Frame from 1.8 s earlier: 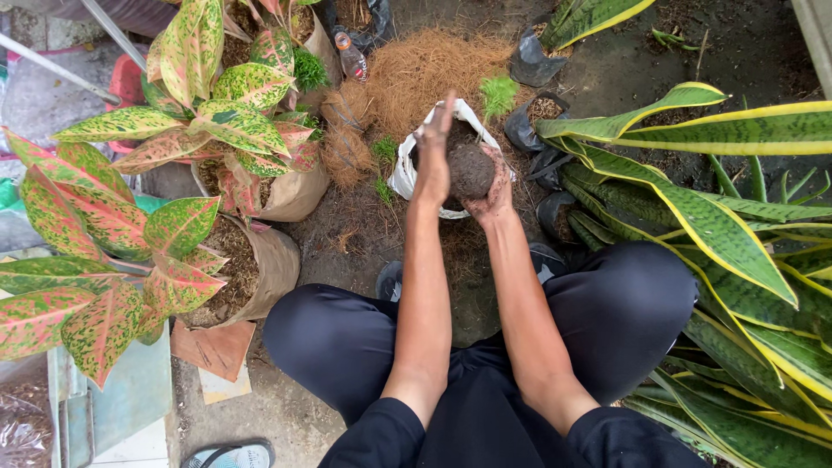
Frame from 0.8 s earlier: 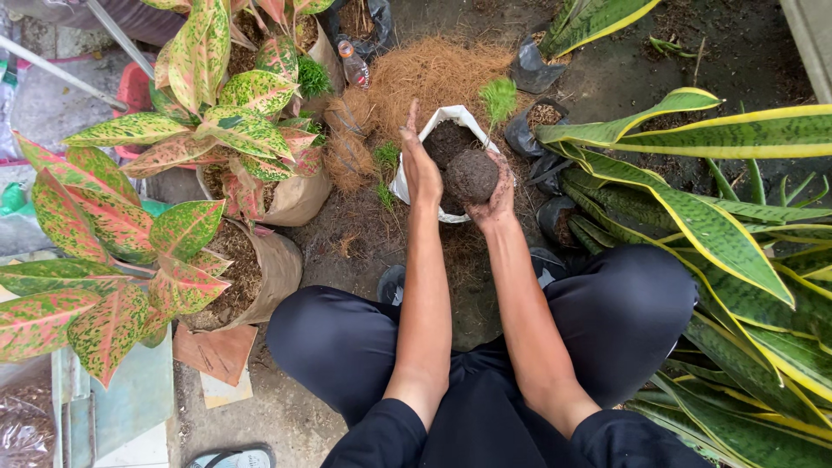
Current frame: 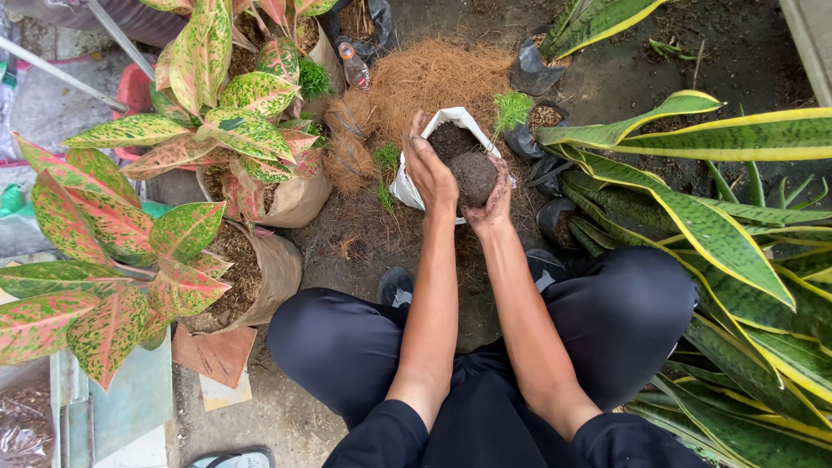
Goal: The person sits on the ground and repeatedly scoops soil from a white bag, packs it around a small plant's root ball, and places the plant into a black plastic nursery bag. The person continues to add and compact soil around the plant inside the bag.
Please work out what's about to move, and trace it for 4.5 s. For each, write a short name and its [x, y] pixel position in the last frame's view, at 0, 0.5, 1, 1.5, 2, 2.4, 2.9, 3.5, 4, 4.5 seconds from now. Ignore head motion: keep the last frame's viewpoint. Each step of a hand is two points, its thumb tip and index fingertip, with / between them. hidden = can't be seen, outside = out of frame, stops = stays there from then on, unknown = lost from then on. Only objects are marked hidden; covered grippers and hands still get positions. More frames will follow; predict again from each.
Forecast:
soil ball with small green plant: [473, 178] [476, 176] [470, 175] [480, 178] [464, 173] [469, 170] [473, 170] [490, 168] stops
left hand: [413, 141]/[419, 113] [418, 140]/[435, 116] [413, 137]/[436, 115] [461, 151]/[479, 149] [428, 157]/[456, 146] [439, 160]/[462, 145] [448, 157]/[465, 149] [478, 142]/[475, 131] [506, 155]/[506, 142] [499, 159]/[501, 156]
right hand: [495, 155]/[480, 154] [501, 162]/[483, 162] [491, 156]/[477, 155] [501, 155]/[485, 154] [486, 155]/[492, 137] [471, 157]/[479, 142] [472, 159]/[476, 144] [512, 154]/[495, 146] [516, 154]/[502, 146] [510, 157]/[500, 159]

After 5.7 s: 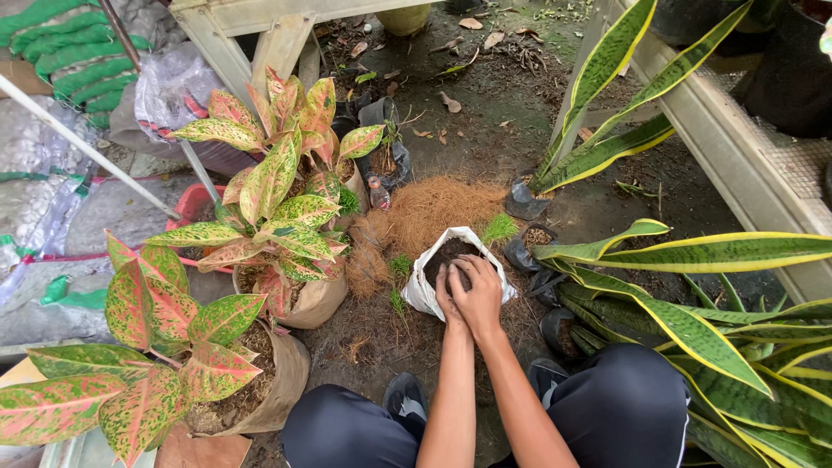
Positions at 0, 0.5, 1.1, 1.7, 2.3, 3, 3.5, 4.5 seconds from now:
soil ball with small green plant: [464, 279] [471, 272] [487, 282] [481, 279] [488, 283] [490, 281] [483, 290] [505, 281]
left hand: [439, 268]/[451, 263] [450, 261]/[468, 258] [501, 270]/[496, 264] [486, 271]/[478, 253] [508, 278]/[502, 265] [488, 286]/[482, 263] [494, 274]/[487, 269] [447, 282]/[449, 271]
right hand: [453, 269]/[455, 262] [474, 260]/[470, 256] [484, 268]/[479, 263] [499, 264]/[478, 265] [507, 271]/[498, 264] [507, 267]/[492, 261] [497, 272]/[481, 268] [532, 266]/[519, 261]

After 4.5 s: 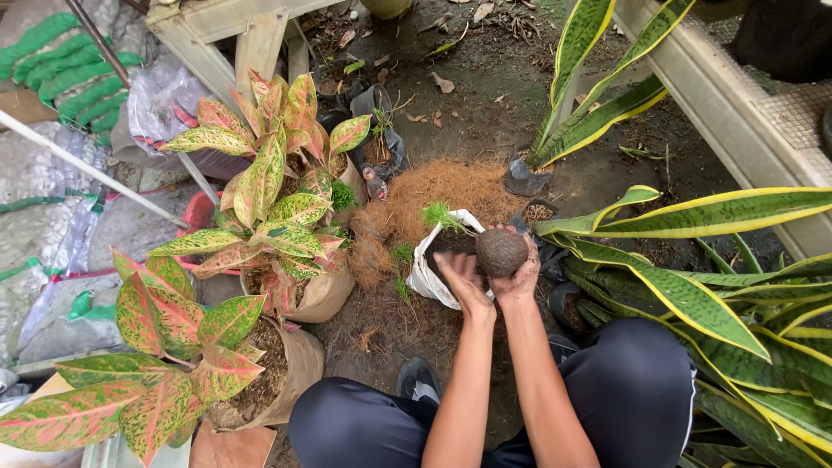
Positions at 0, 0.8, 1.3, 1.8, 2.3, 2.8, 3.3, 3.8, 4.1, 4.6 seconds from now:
soil ball with small green plant: [501, 252] [462, 254] [465, 245] [469, 251] [476, 255] [483, 258] [481, 258] [478, 263] [477, 264] [470, 268]
left hand: [440, 258]/[445, 247] [439, 240]/[457, 236] [429, 239]/[453, 224] [431, 236]/[458, 226] [433, 227]/[470, 222] [453, 231]/[447, 222] [448, 223]/[435, 214] [437, 223]/[420, 214] [424, 224]/[415, 215] [414, 226]/[414, 216]
right hand: [527, 235]/[513, 231] [467, 236]/[459, 232] [489, 227]/[473, 224] [497, 230]/[477, 233] [517, 238]/[490, 231] [505, 239]/[486, 235] [500, 236]/[482, 236] [496, 238]/[478, 240] [494, 239]/[475, 241] [486, 242]/[470, 245]

